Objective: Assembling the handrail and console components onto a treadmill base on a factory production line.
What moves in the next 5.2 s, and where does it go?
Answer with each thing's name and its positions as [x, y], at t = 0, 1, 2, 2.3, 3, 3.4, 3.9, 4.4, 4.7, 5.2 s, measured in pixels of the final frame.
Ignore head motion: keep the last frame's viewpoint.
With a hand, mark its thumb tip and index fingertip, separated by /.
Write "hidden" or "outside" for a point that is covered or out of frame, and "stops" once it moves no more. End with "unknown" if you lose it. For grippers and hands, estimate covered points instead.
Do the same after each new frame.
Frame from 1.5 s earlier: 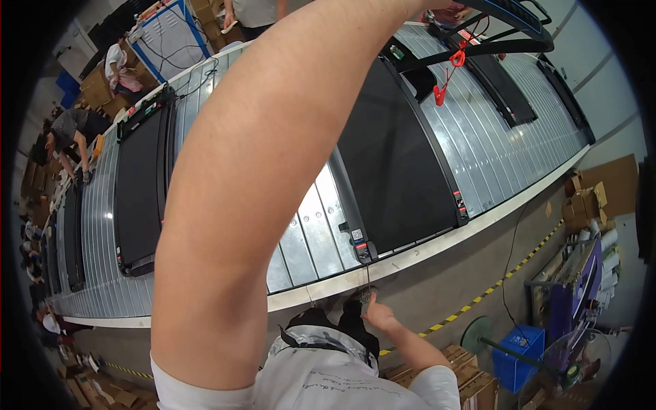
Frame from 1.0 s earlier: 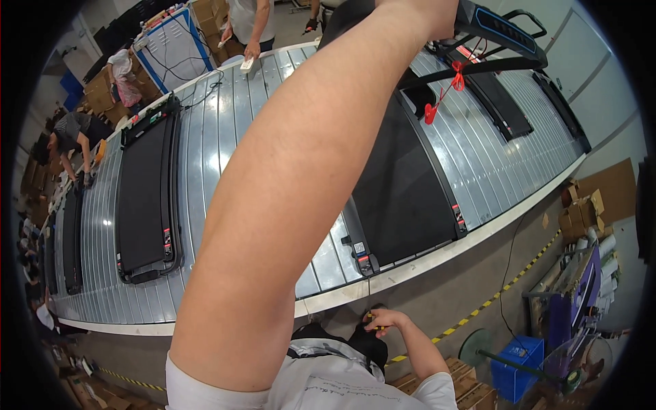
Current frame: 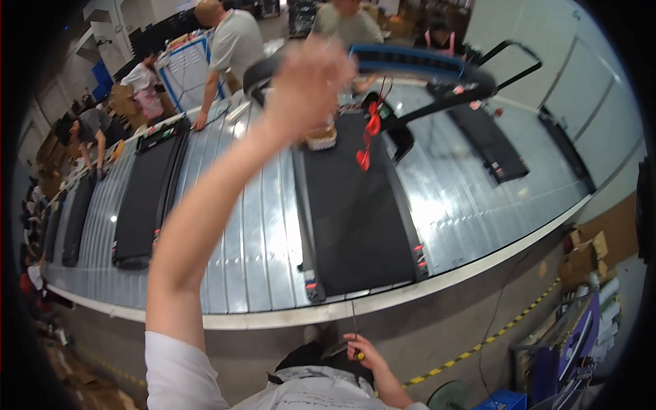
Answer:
yellow and black T-handle hex wrench: [358, 344] [369, 324] [264, 351] [246, 347] [242, 324] [255, 308] [299, 342] [278, 372] [288, 348] [267, 320]
red safety key with cord: [373, 121] [268, 367] [242, 355] [233, 354] [224, 318] [246, 300] [290, 334] [275, 353] [276, 340] [255, 316]
black treadmill handrail with console: [398, 61] [387, 181] stops
black treadmill handrail with console: [131, 263] [131, 263] [131, 263] [131, 263] [131, 263] [131, 263] [211, 279] [226, 284] [214, 258] [175, 278]
left hand: [330, 88]/[337, 69] [273, 360]/[280, 361] [238, 353]/[248, 352] [237, 349]/[244, 351] [237, 325]/[236, 325] [240, 319]/[240, 311] [236, 295]/[239, 281] [248, 295]/[250, 292] [230, 260]/[234, 255] [191, 280]/[194, 269]
right hand: [351, 344]/[347, 339] [371, 320]/[363, 320] [243, 347]/[246, 355] [229, 347]/[237, 353] [231, 313]/[231, 315] [248, 299]/[246, 297] [300, 332]/[296, 332] [287, 358]/[285, 356] [286, 338]/[283, 337] [264, 312]/[261, 312]

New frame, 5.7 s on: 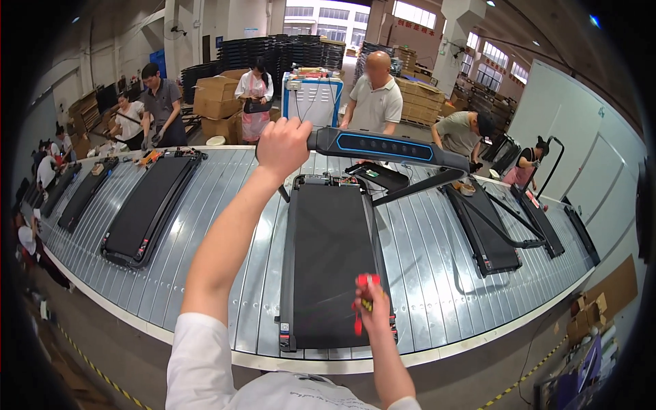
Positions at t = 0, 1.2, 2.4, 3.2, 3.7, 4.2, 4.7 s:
yellow and black T-handle hex wrench: [366, 304] [410, 202] hidden [378, 396] [362, 400] [381, 409] hidden
red safety key with cord: [364, 287] [373, 184] [380, 142] stops
black treadmill handrail with console: [381, 147] [414, 163] [404, 153] [415, 106] [412, 104] [419, 94] [419, 97]
left hand: [298, 136]/[300, 135] [348, 166]/[353, 139] [388, 166]/[390, 152] [402, 110]/[404, 100] [395, 108]/[397, 91] [405, 88]/[408, 84] [412, 105]/[417, 87]
right hand: [373, 281]/[366, 279] [422, 183]/[414, 174] [395, 347]/[400, 342] [366, 394]/[368, 391] [364, 395]/[361, 395] [388, 399]/[382, 400] [419, 396]/[419, 393]

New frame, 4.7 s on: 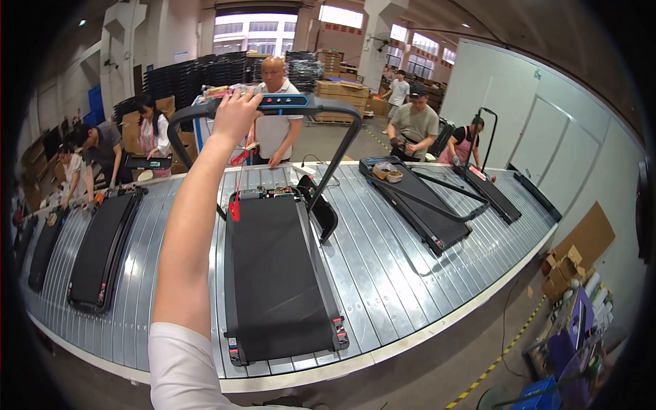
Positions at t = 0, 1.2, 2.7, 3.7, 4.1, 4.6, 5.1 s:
yellow and black T-handle hex wrench: hidden [347, 391] [350, 365] [363, 368] [369, 364] [371, 359] [378, 366]
black treadmill handrail with console: [277, 101] [261, 94] [294, 71] [309, 62] [309, 61] [317, 65] [321, 68]
left hand: [257, 113]/[258, 94] [253, 94]/[256, 93] [290, 77]/[293, 65] [297, 69]/[299, 57] [304, 69]/[306, 57] [306, 68]/[307, 57] [310, 71]/[313, 60]
right hand: [351, 398]/[353, 395] [357, 381]/[350, 383] [347, 374]/[347, 373] [375, 368]/[375, 364] [360, 371]/[380, 361] [379, 359]/[377, 357] [381, 366]/[386, 365]

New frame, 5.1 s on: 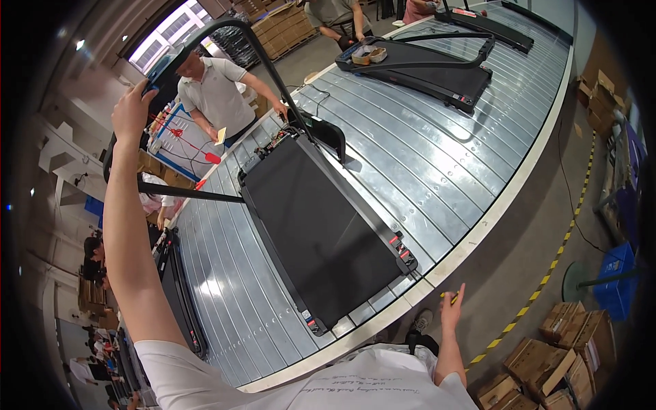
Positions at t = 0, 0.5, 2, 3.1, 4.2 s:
yellow and black T-handle hex wrench: [448, 296] [441, 290] [370, 350] [350, 346] [353, 350]
black treadmill handrail with console: [159, 72] [168, 61] [137, 113] [130, 119] [121, 131]
left hand: [151, 89]/[147, 76] [154, 86]/[156, 66] [132, 141]/[115, 125] [135, 153]/[114, 137] [134, 166]/[109, 145]
right hand: [451, 295]/[456, 290] [444, 304]/[441, 298] [374, 360]/[373, 348] [349, 354]/[353, 343] [357, 355]/[355, 352]

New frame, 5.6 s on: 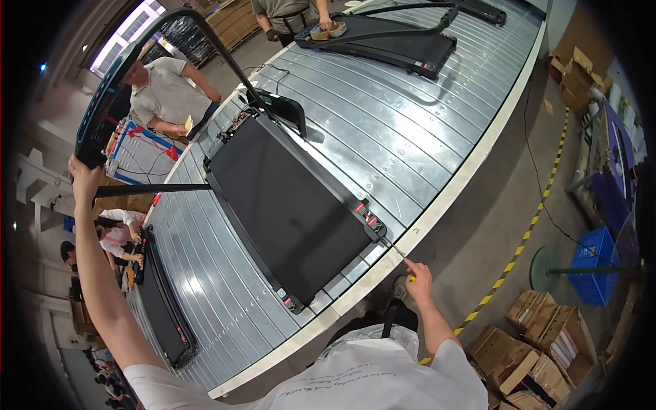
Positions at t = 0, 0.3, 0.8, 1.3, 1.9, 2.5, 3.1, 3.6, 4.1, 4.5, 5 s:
yellow and black T-handle hex wrench: [409, 270] [411, 263] [412, 264] [413, 271] [409, 280] [425, 261] [417, 267] [421, 261] [439, 258] [470, 295] [417, 254]
black treadmill handrail with console: [100, 97] [98, 104] [94, 112] [100, 107] [93, 126] [88, 154] [87, 126] [87, 134] [89, 141] [91, 150] [97, 168]
left hand: [90, 169]/[71, 153] [92, 169]/[71, 154] [95, 169]/[73, 155] [102, 162]/[80, 149] [99, 169]/[76, 158] [106, 149]/[78, 137] [99, 157]/[73, 144] [97, 166]/[71, 153] [122, 150]/[91, 134] [146, 109]/[119, 88] [386, 253]/[387, 255]
right hand: [411, 275]/[407, 261] [419, 261]/[419, 253] [413, 270]/[427, 256] [413, 280]/[410, 276] [414, 274]/[409, 273] [428, 270]/[430, 255] [437, 263]/[427, 264] [432, 268]/[431, 255] [444, 276]/[438, 268] [469, 299]/[467, 291] [418, 262]/[413, 261]

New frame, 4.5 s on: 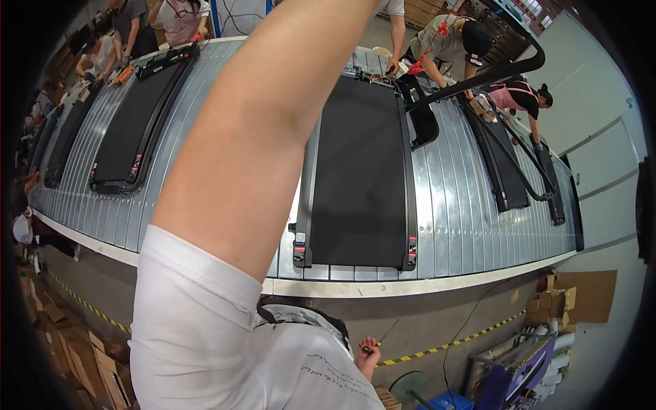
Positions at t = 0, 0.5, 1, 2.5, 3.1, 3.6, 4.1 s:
yellow and black T-handle hex wrench: [373, 344] [380, 281] [258, 291] [277, 323] hidden hidden [193, 314]
red safety key with cord: [416, 65] [416, 65] [416, 65] [239, 236] [202, 243] [171, 236] [177, 235]
black treadmill handrail with console: outside [491, 0] [491, 0] [491, 0] hidden hidden hidden
left hand: outside [366, 260]/[362, 262] [256, 288]/[257, 286] [288, 331]/[285, 332] [280, 328]/[282, 327] [249, 326]/[254, 325] [199, 317]/[204, 320]
right hand: [371, 346]/[373, 340] [375, 287]/[371, 283] [331, 237]/[323, 229] [248, 218]/[247, 222] [214, 231]/[214, 233] [196, 220]/[196, 222] [215, 208]/[212, 213]

